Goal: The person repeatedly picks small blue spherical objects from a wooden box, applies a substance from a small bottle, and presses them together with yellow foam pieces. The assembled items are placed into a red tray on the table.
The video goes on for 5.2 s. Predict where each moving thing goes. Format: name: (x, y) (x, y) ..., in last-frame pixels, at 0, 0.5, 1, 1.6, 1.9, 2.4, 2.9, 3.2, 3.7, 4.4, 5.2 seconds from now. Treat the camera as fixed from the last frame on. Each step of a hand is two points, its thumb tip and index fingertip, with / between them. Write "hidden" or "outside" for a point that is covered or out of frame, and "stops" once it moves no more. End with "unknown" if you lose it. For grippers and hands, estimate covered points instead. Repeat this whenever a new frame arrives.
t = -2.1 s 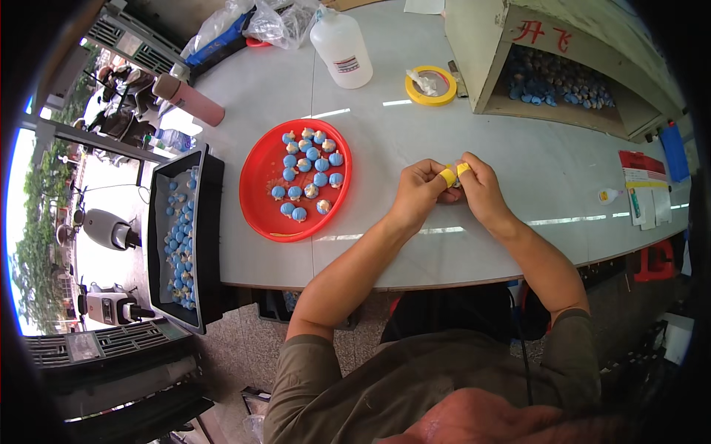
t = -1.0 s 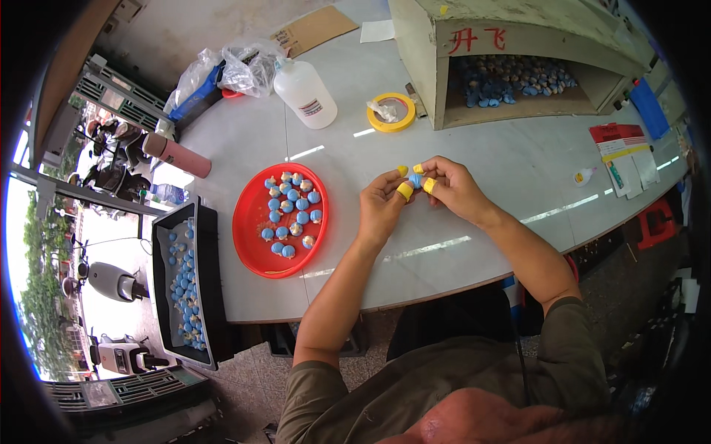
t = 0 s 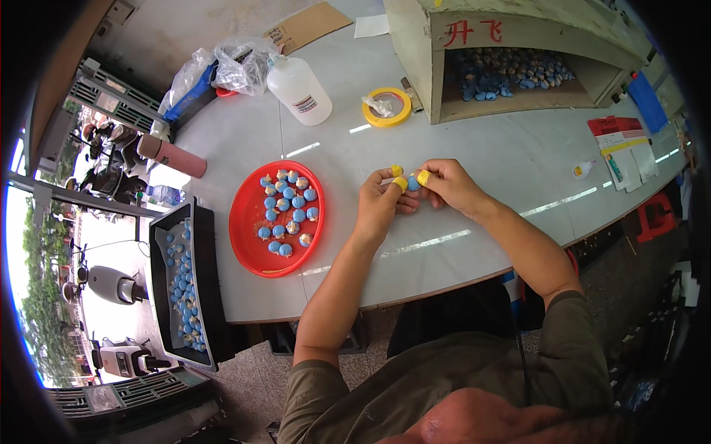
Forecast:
small blue ball figure: (413, 183) (409, 177) (324, 192) (244, 209) stops
small blue ball figure: hidden hidden hidden hidden (478, 76) (422, 186) (420, 193) (417, 194) (422, 197) (425, 199) (420, 193)
small glue bottle: (582, 169) (582, 169) (582, 169) (582, 169) (582, 169) (582, 169) (583, 169) (502, 158) (456, 196) (453, 199) (451, 209)
left hand: (401, 177)/(401, 173) (402, 173)/(401, 173) (324, 175)/(347, 158) (346, 170)/(369, 162) (369, 167)/(384, 164) (417, 187)/(422, 183) (420, 196)/(420, 185) (415, 198)/(416, 187) (422, 200)/(424, 190) (424, 201)/(427, 192) (417, 194)/(418, 187)
right hand: (419, 177)/(416, 185) (425, 170)/(417, 175) (455, 135)/(450, 131) (469, 75)/(465, 71) (478, 77)/(478, 66) (433, 196)/(425, 176) (579, 173)/(597, 167) (496, 166)/(497, 150) (448, 199)/(445, 184) (443, 203)/(444, 189) (440, 211)/(444, 198)

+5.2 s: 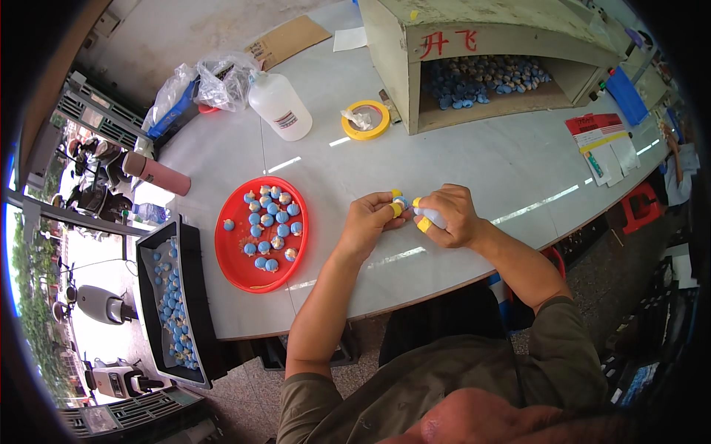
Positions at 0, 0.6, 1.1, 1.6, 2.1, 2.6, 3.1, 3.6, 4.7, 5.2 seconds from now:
small blue ball figure: (401, 203) (403, 206) (402, 205) (402, 205) (393, 199) (393, 194) (392, 198) (394, 197) (399, 188) (398, 192)
small blue cap piece: hidden hidden hidden hidden hidden hidden hidden (467, 104) (406, 182) (403, 190)
small glue bottle: (432, 216) (433, 213) (433, 213) (435, 212) (442, 188) (568, 168) stops
left hand: (398, 204)/(399, 197) (399, 206)/(402, 200) (398, 207)/(401, 199) (398, 206)/(402, 200) (386, 199)/(393, 193) (390, 195)/(394, 190) (391, 203)/(390, 193) (393, 200)/(391, 190) (390, 188)/(392, 181) (393, 193)/(396, 185)
right hand: (422, 220)/(424, 206) (423, 218)/(424, 203) (423, 217)/(425, 203) (424, 215)/(425, 202) (434, 194)/(441, 171) (558, 169)/(566, 163) (508, 147)/(515, 138) (468, 107)/(471, 96) (407, 190)/(406, 175) (410, 196)/(405, 182)

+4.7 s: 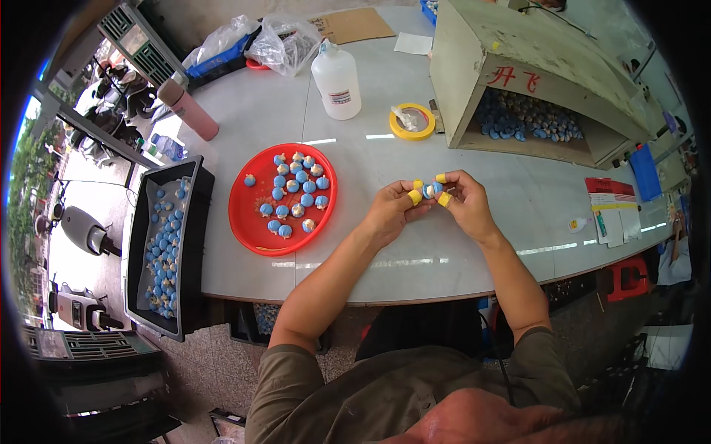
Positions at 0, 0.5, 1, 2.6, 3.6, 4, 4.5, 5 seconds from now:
small blue ball figure: (428, 192) (427, 196) (427, 198) (424, 201) (430, 208) (426, 203) (424, 190) (423, 199)
small blue cap piece: (437, 189) (432, 195) (430, 197) hidden hidden hidden (425, 189) (424, 198)
left hand: (421, 190)/(423, 185) (422, 195)/(425, 189) (422, 196)/(425, 192) (419, 189)/(423, 194) (425, 195)/(428, 200) (421, 190)/(422, 193) (416, 189)/(415, 186) (416, 202)/(416, 196)
right hand: (436, 196)/(438, 182) (436, 202)/(437, 188) (438, 204)/(438, 192) (428, 194)/(431, 199) (434, 193)/(438, 205) (431, 188)/(432, 195) (432, 191)/(426, 184) (431, 202)/(428, 197)

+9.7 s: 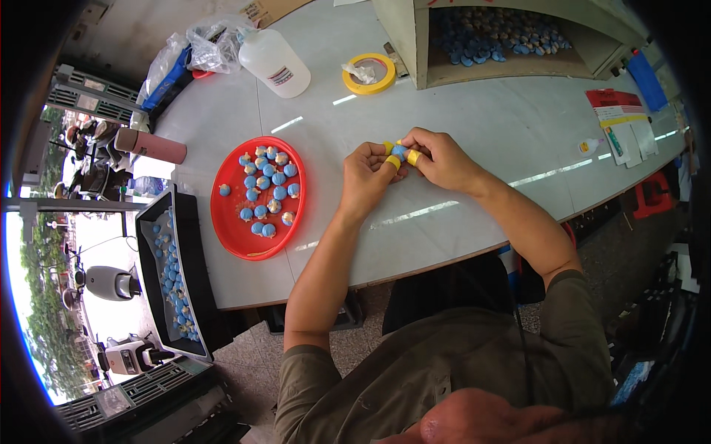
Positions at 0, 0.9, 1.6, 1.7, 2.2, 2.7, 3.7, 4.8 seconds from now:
small blue ball figure: (399, 152) (377, 139) hidden hidden hidden hidden hidden hidden
pile of small blue pieces: (500, 34) (500, 34) (500, 34) (500, 34) (495, 49) (498, 47) (474, 56) (470, 44)
left hand: (395, 156)/(392, 150) (367, 137)/(375, 136) (322, 144)/(344, 135) (329, 142)/(349, 134) (333, 148)/(350, 139) (332, 145)/(352, 136) (344, 144)/(361, 138) (345, 138)/(362, 132)
right hand: (410, 155)/(404, 149) (410, 136)/(406, 138) (453, 87)/(450, 77) (471, 66)/(469, 55) (466, 20)/(472, 7) (463, 17)/(473, 6) (527, 26)/(540, 17) (468, 42)/(482, 24)

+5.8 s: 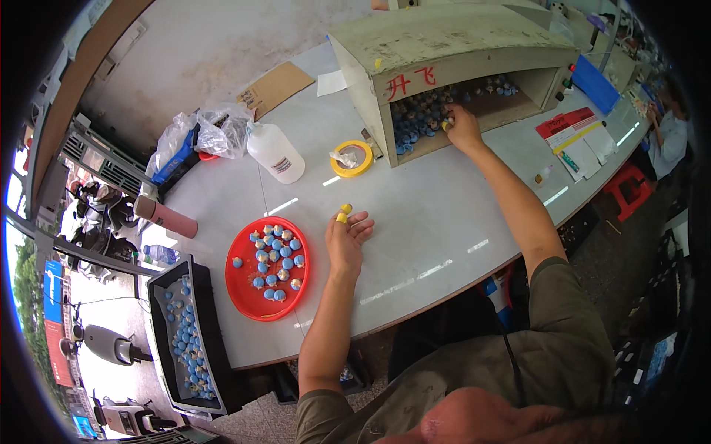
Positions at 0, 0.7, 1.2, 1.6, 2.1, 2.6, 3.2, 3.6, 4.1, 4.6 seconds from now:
small blue ball figure: (449, 120) (369, 222) (391, 230) stops
small glue bottle: (542, 175) (542, 175) (504, 167) (402, 213) (419, 226) (416, 229) stops
left hand: (342, 213)/(352, 208) (370, 224)/(370, 215) (392, 234)/(392, 223) (388, 233)/(387, 224) (390, 231)/(390, 224) (395, 235)/(396, 228) (388, 230)/(389, 226) stops
right hand: (445, 127)/(444, 110) (467, 213)/(477, 189) (495, 171)/(499, 166) (402, 221)/(397, 198) (412, 232)/(411, 219) (409, 236)/(408, 223) stops

